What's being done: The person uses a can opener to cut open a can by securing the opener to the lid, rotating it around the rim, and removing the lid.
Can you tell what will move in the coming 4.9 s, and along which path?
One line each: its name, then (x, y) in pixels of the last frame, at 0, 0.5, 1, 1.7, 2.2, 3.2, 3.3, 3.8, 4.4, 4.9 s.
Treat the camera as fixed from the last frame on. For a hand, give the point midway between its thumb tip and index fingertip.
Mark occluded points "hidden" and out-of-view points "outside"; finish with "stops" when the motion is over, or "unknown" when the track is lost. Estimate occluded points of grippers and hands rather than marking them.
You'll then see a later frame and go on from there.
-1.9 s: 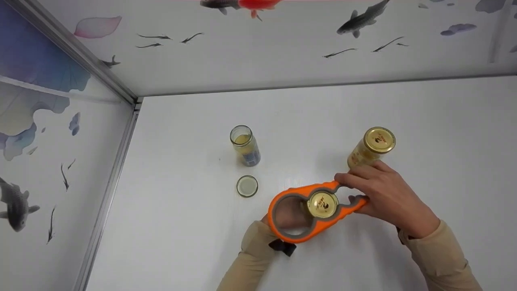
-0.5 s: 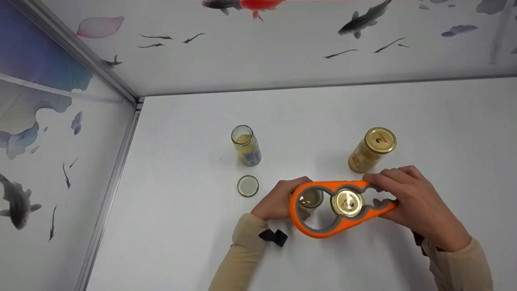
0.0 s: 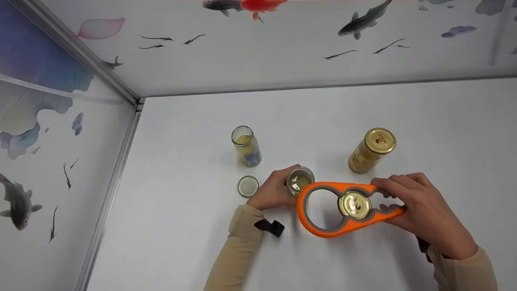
orange and gray jar opener: (351, 207) (356, 209) (359, 210) (358, 212) (354, 211) (363, 215) (363, 215) (360, 216) (350, 216) (342, 214)
slim glass jar with pale contents: (298, 184) (296, 168) (295, 155) (298, 148) stops
small gold metal lid: (355, 205) (359, 207) (362, 209) (359, 210) (356, 211) (364, 214) (364, 215) (361, 216) (351, 215) (344, 214)
left hand: (314, 191) (309, 174) (306, 160) (307, 154) (310, 149) (298, 157) (296, 160) (300, 181) (314, 196) (324, 201)
right hand: (377, 203) (382, 204) (384, 207) (381, 210) (377, 210) (385, 214) (385, 215) (381, 216) (371, 216) (363, 215)

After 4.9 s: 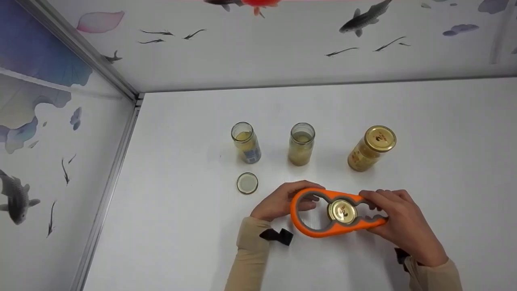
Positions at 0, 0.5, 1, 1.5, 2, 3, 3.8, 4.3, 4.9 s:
orange and gray jar opener: (341, 212) (330, 211) (322, 206) (322, 205) (321, 205) (338, 201) (354, 198) (356, 198) (359, 199)
small gold metal lid: (343, 212) (331, 211) (324, 206) (322, 204) (321, 204) (323, 208) (314, 196) (310, 201) (305, 206)
left hand: (323, 199) (328, 199) (324, 195) (329, 195) (327, 195) (332, 207) (318, 201) (315, 198) (313, 206)
right hand: (361, 212) (351, 209) (343, 206) (342, 204) (341, 207) (360, 204) (378, 203) (381, 203) (384, 204)

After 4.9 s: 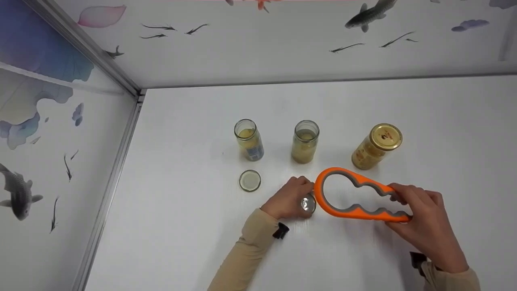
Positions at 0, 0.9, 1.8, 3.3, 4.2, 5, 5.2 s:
orange and gray jar opener: (364, 197) (365, 199) (380, 209) (402, 221) (401, 220) (411, 204) (409, 195)
small gold metal lid: (308, 205) (310, 201) (313, 186) (303, 184) stops
wide glass jar with yellow label: (374, 150) (374, 150) (374, 150) (374, 150) (378, 146) (369, 155) (364, 160)
large gold metal lid: (386, 137) (386, 137) (386, 137) (386, 137) (386, 137) (376, 147) (372, 152)
left hand: (316, 204) (316, 200) (320, 186) (366, 159) (385, 149) (377, 160) (373, 165)
right hand: (389, 203) (390, 205) (406, 217) (428, 235) (426, 234) (435, 216) (436, 205)

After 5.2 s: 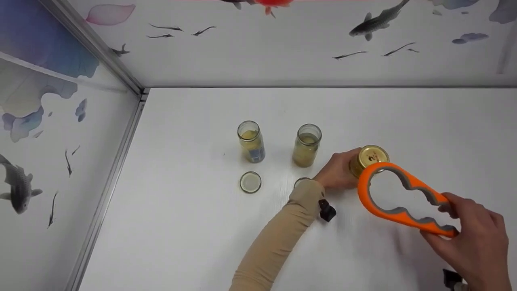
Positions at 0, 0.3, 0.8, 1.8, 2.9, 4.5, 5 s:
orange and gray jar opener: (408, 201) (400, 188) (380, 181) (366, 187) (361, 191) (354, 211) (357, 214)
wide glass jar with yellow label: (365, 165) (366, 176) (364, 181) (361, 191) (355, 194) (348, 211) (348, 209)
large gold metal lid: (373, 158) (372, 167) (372, 174) (370, 187) (365, 191) (357, 208) (361, 210)
right hand: (435, 212) (425, 195) (410, 187) (393, 191) (395, 192) (386, 201) (387, 201)

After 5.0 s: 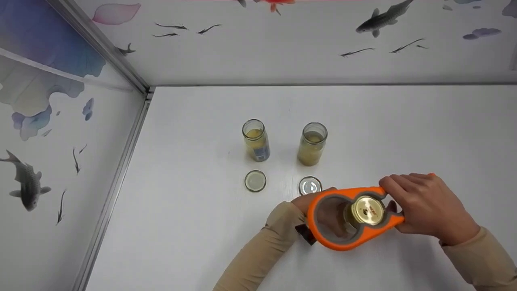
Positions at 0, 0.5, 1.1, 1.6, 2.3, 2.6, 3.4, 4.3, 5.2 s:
orange and gray jar opener: (364, 213) (374, 217) (380, 224) (380, 227) (382, 227) (383, 225) (383, 226) (379, 224) (373, 223)
wide glass jar with yellow label: (354, 209) (355, 207) (351, 186) (360, 174) (365, 159) (371, 150) (377, 143) (372, 147) (372, 147)
large gold metal lid: (368, 210) (379, 215) (384, 221) (383, 225) (386, 224) (387, 223) (387, 224) (383, 223) (376, 221)
right hand: (394, 200) (401, 206) (404, 214) (406, 219) (406, 220) (408, 219) (407, 220) (402, 219) (396, 217)

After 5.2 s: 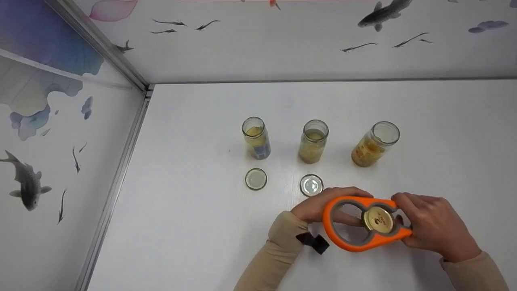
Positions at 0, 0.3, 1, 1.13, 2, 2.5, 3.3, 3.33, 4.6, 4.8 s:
orange and gray jar opener: (375, 221) (373, 221) (364, 221) (363, 221) (359, 221) (362, 219) (384, 218) (385, 218) (403, 235) (404, 237)
large gold metal lid: (378, 219) (377, 220) (367, 220) (365, 220) (360, 219) (358, 221) (360, 210) (361, 210) (370, 188) hidden
right hand: (398, 215) (396, 216) (383, 215) (382, 214) (378, 210) (383, 211) (407, 214) (408, 214) (423, 229) (422, 232)

